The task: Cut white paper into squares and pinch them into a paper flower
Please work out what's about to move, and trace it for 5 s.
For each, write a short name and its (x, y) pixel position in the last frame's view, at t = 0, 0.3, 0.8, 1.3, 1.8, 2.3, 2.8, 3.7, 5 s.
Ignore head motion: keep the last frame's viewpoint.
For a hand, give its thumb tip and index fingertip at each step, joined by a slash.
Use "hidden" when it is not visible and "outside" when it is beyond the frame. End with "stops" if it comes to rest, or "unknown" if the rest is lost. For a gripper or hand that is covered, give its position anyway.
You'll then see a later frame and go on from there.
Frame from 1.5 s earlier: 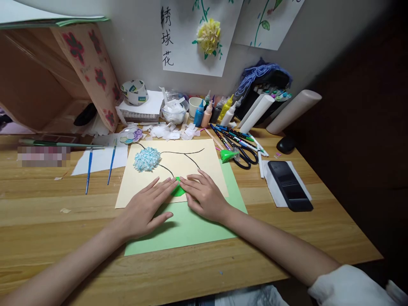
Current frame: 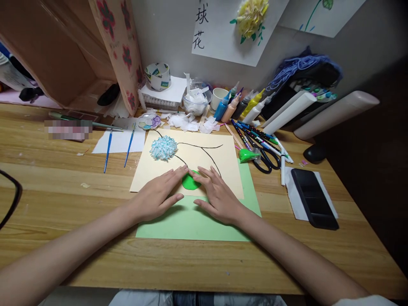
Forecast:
plastic bag of green clay: (247, 156) (247, 156) (247, 156) (247, 156) (250, 154) (254, 151) (262, 150) (263, 156) (244, 160)
left hand: (183, 195)/(190, 169) (187, 207)/(193, 176) (184, 215)/(195, 180) (183, 210)/(194, 179) (212, 199)/(226, 176) (253, 156)/(250, 148) (266, 155)/(260, 146) (263, 157)/(259, 154) (177, 161)/(183, 161)
right hand: (193, 200)/(191, 180) (197, 196)/(194, 180) (206, 194)/(198, 188) (211, 191)/(199, 188) (269, 153)/(264, 150) (265, 153)/(262, 151) (280, 146)/(274, 146) (266, 155)/(263, 156) (193, 179)/(189, 178)

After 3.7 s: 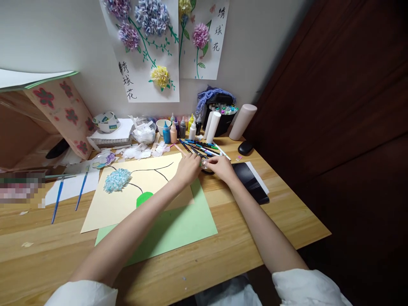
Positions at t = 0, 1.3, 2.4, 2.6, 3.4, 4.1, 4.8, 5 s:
plastic bag of green clay: (204, 164) (191, 171) stops
left hand: (201, 165)/(200, 163) (126, 190)/(134, 188) (124, 204)/(132, 204) (130, 211)/(137, 207) (118, 201)/(121, 209) (118, 202)/(121, 209) (138, 221)/(150, 199) (140, 230)/(151, 201)
right hand: (203, 163)/(203, 164) (143, 201)/(138, 202) (143, 207)/(137, 203) (144, 207)/(136, 202) (142, 212)/(133, 207) (144, 209)/(134, 205) (187, 177)/(183, 161) (200, 173)/(202, 163)

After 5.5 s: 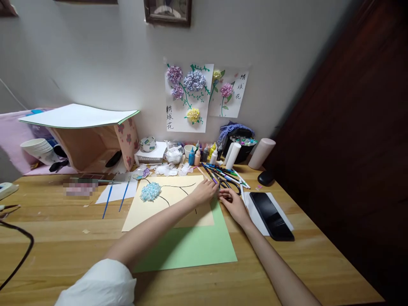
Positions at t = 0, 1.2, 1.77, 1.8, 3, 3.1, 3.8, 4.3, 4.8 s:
plastic bag of green clay: (217, 192) (188, 204) (123, 218) (121, 219) (76, 213) stops
left hand: (215, 194)/(219, 187) (192, 200)/(193, 200) (120, 198)/(121, 207) (117, 199)/(119, 207) (142, 181)/(147, 182) (146, 177)/(150, 179) (164, 156)/(167, 159) (162, 156)/(165, 158) (153, 175)/(156, 179)
right hand: (220, 195)/(220, 193) (193, 193)/(194, 200) (128, 202)/(134, 210) (126, 202)/(132, 210) (187, 181)/(183, 181) (189, 185)/(184, 185) (187, 169)/(185, 169) (189, 163)/(185, 164) (199, 170)/(198, 174)

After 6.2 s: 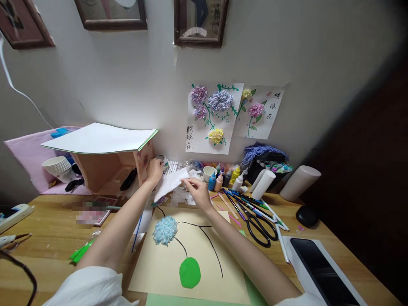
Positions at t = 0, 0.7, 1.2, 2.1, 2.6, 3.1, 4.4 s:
white tissue paper sheet: (171, 183) (252, 210) (247, 222) (243, 221) (244, 236) (243, 232) (241, 223)
left hand: (166, 163)/(163, 161) (249, 213)/(245, 211) (249, 221)/(241, 211) (234, 212)/(231, 213) (225, 215)/(229, 217) (224, 209)/(223, 211) (234, 215)/(240, 215)
right hand: (184, 181)/(180, 181) (278, 201)/(273, 194) (267, 237)/(261, 226) (261, 229)/(255, 219) (261, 237)/(258, 235) (259, 238)/(259, 224) (261, 237)/(251, 222)

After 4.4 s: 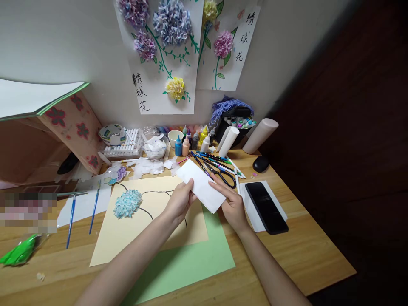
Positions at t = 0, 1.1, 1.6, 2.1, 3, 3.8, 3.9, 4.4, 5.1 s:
white tissue paper sheet: (201, 184) (199, 185) (185, 169) (171, 159) (177, 163) (179, 166) (179, 166) (180, 168) (183, 169)
black-handled scissors: (221, 173) (221, 173) (218, 181) (224, 195) (212, 212) (214, 211) (214, 210) (215, 209) (216, 207)
left hand: (194, 179)/(200, 177) (201, 186)/(203, 186) (183, 169)/(186, 172) (171, 161)/(174, 166) (178, 164)/(180, 170) (180, 166)/(182, 172) (179, 166)/(182, 172) (182, 166)/(183, 171) (184, 167)/(184, 167)
right hand: (218, 193)/(209, 182) (203, 196)/(203, 191) (223, 184)/(225, 179) (225, 188)/(219, 196) (226, 192)/(203, 217) (230, 191)/(209, 215) (229, 191)/(211, 214) stops

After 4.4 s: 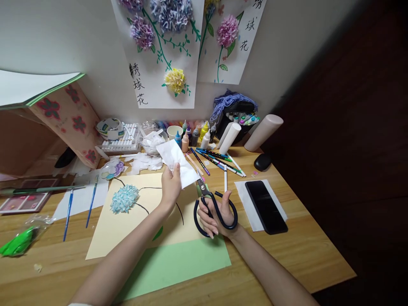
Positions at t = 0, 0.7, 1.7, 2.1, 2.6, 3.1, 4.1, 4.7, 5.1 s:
white tissue paper sheet: (177, 164) (180, 165) (196, 173) (199, 175) (207, 182) (211, 190) (203, 185) (191, 178) (206, 185)
black-handled scissors: (212, 207) (212, 206) (217, 200) (219, 201) (224, 196) (232, 188) (224, 191) (231, 193) (232, 195)
left hand: (179, 163)/(181, 167) (182, 164)/(183, 163) (196, 173)/(196, 180) (200, 175)/(199, 183) (209, 180)/(206, 190) (213, 187)/(214, 196) (194, 180)/(192, 182) (182, 175)/(177, 176) (198, 180)/(191, 183)
right hand: (229, 188)/(206, 212) (228, 188)/(207, 210) (231, 187)/(207, 204) (231, 189)/(210, 208) (233, 186)/(208, 207) (238, 179)/(222, 190) (211, 185)/(215, 189) (219, 184)/(220, 188) (221, 186)/(220, 190)

